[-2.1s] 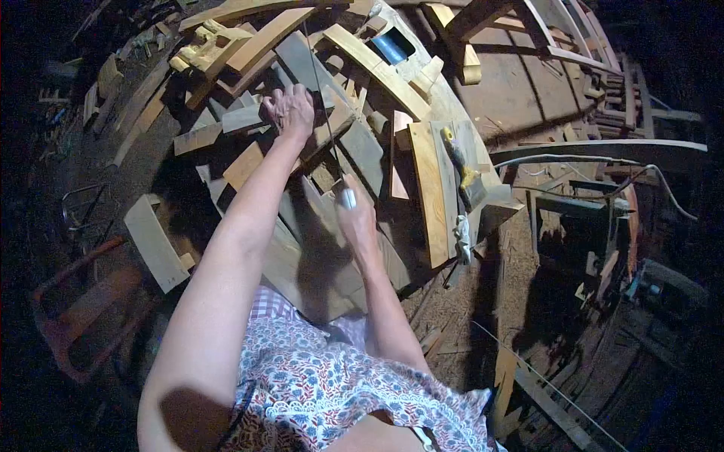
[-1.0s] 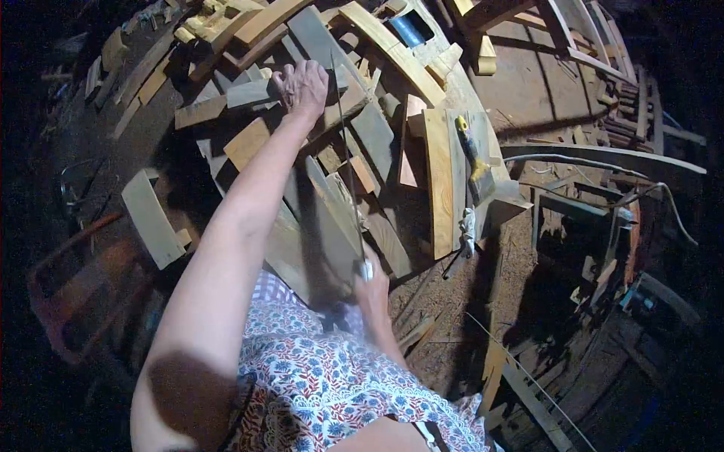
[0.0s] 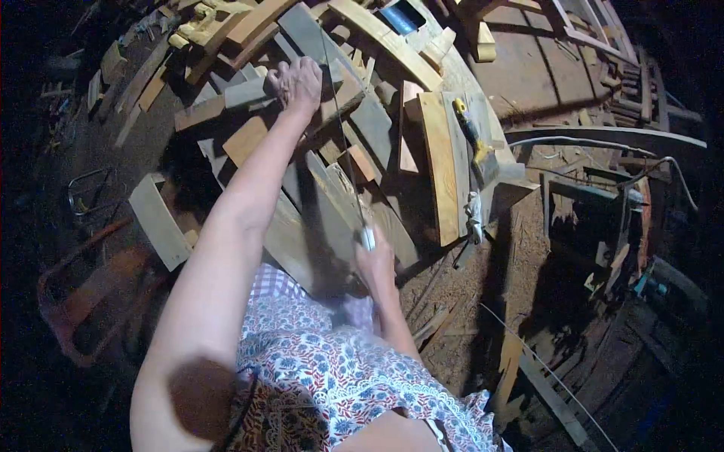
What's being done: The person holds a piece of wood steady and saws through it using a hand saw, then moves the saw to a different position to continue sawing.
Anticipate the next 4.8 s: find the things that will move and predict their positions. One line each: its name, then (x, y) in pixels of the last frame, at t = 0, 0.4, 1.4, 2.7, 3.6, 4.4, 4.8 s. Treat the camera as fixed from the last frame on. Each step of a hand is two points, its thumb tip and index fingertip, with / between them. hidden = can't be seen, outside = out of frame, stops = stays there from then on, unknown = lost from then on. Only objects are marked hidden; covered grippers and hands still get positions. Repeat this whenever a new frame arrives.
hand saw with white handle: (346, 153) (354, 182) (342, 123) (349, 156) (351, 161) (352, 166) (355, 174)
short grey piece of wood: (271, 86) (272, 87) (273, 89) (272, 91) (275, 93) (281, 97) (277, 100)
left hand: (312, 65)/(308, 70) (312, 66)/(309, 69) (315, 69)/(310, 71) (315, 69)/(310, 70) (314, 72)/(309, 73) (321, 81)/(316, 81) (318, 78)/(315, 78)
right hand: (359, 240)/(365, 216) (363, 268)/(369, 240) (354, 216)/(362, 186) (361, 251)/(367, 221) (369, 253)/(374, 220) (361, 259)/(370, 227) (369, 263)/(377, 234)

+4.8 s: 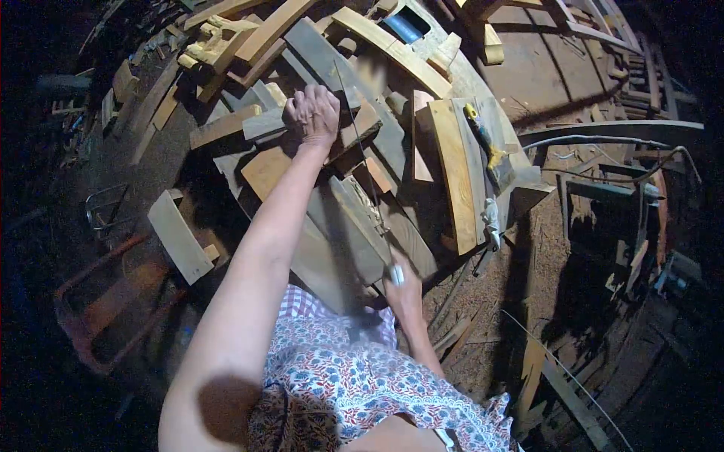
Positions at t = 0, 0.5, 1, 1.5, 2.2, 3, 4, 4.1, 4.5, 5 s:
hand saw with white handle: (370, 186) (362, 163) (356, 137) (362, 173) (358, 131) (374, 155) (370, 168) (362, 165) (374, 186) (376, 200)
right hand: (386, 275)/(394, 246) (367, 252)/(379, 219) (368, 234)/(377, 201) (374, 269)/(384, 240) (372, 218)/(381, 185) (394, 249)/(402, 218) (385, 261)/(393, 229) (376, 262)/(386, 233) (391, 273)/(404, 246) (399, 295)/(406, 267)

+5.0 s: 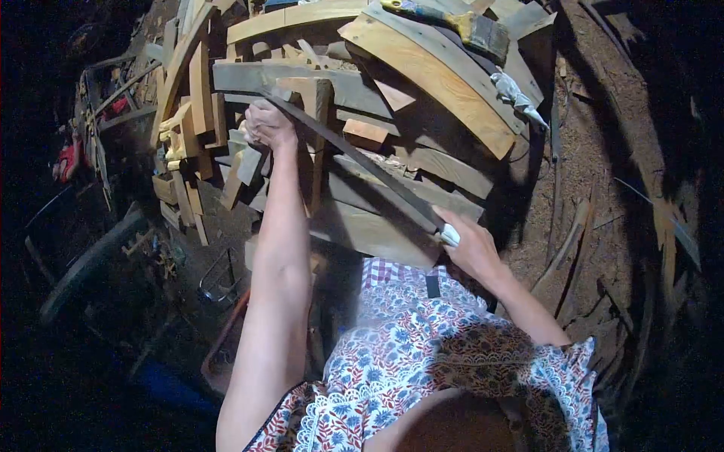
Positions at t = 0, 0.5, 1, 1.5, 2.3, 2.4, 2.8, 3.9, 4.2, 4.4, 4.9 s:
hand saw with white handle: (364, 162) (366, 146) (338, 130) (317, 121) (308, 121) (353, 151) (351, 150) (296, 114) (353, 143) (354, 136) (325, 126)
right hand: (447, 241)/(436, 208) (459, 214)/(444, 179) (419, 184)/(404, 153) (401, 175)/(386, 145) (386, 174)/(375, 147) (426, 212)/(415, 184) (428, 216)/(415, 186) (386, 174)/(370, 145) (440, 216)/(426, 184) (457, 198)/(442, 165) (417, 187)/(399, 151)

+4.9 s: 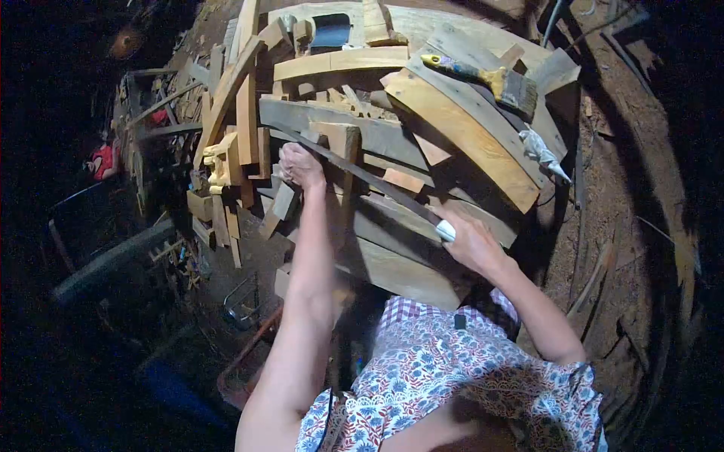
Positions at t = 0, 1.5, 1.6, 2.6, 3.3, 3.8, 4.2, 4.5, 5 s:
hand saw with white handle: (368, 177) (377, 196) (377, 200) (364, 181) (367, 185) (363, 181) (353, 177) (389, 186) (387, 185)
right hand: (447, 238)/(433, 205) (434, 265)/(427, 236) (437, 274)/(427, 241) (433, 243)/(420, 217) (434, 244)/(419, 215) (423, 235)/(409, 209) (417, 235)/(402, 208) (456, 243)/(441, 214) (459, 249)/(445, 217)

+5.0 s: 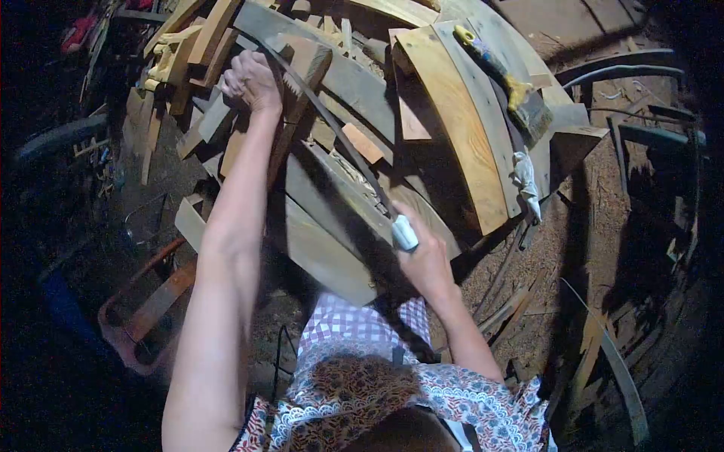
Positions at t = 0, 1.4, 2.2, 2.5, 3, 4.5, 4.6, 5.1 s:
hand saw with white handle: (345, 140) (308, 88) (311, 86) (307, 80) (344, 161) (326, 184) (325, 169) (292, 122)
left hand: (254, 56)/(256, 63) (259, 57)/(256, 60) (274, 51)/(273, 52) (264, 50)/(262, 55) (272, 50)/(269, 53) (256, 64)/(255, 66) (256, 65)/(254, 65) (259, 70)/(258, 65)
right hand: (401, 247)/(400, 204) (369, 177)/(363, 138) (365, 202)/(365, 159) (360, 187)/(361, 142) (393, 299)/(399, 263) (359, 305)/(365, 276) (364, 289)/(368, 258) (335, 242)/(337, 200)

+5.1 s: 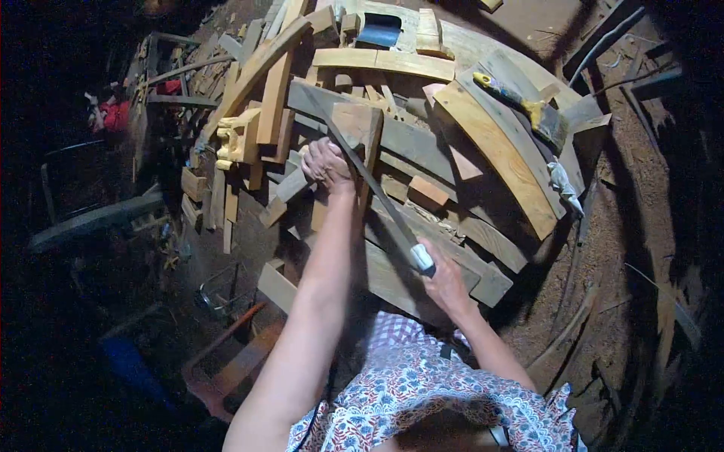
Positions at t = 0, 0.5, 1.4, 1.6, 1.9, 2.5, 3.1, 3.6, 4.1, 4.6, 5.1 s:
hand saw with white handle: (373, 184) (391, 191) (379, 177) (397, 195) (388, 184) (393, 196) (362, 162) (365, 162) (411, 192) (414, 220) (415, 216)
left hand: (330, 144)/(328, 140) (315, 135)/(313, 137) (312, 135)/(313, 136) (312, 137)/(312, 138) (312, 136)/(312, 136) (316, 136)/(315, 135) (315, 137)/(314, 136) (316, 135)/(313, 136) (307, 135)/(307, 138) (343, 143)/(337, 138) (344, 143)/(341, 144)
right hand: (426, 273)/(423, 239) (464, 281)/(454, 247) (453, 259)/(446, 227) (467, 278)/(460, 247) (462, 266)/(453, 238) (455, 279)/(450, 245) (421, 236)/(412, 202) (423, 242)/(415, 209) (475, 269)/(470, 236) (471, 315)/(473, 286) (461, 312)/(464, 285)

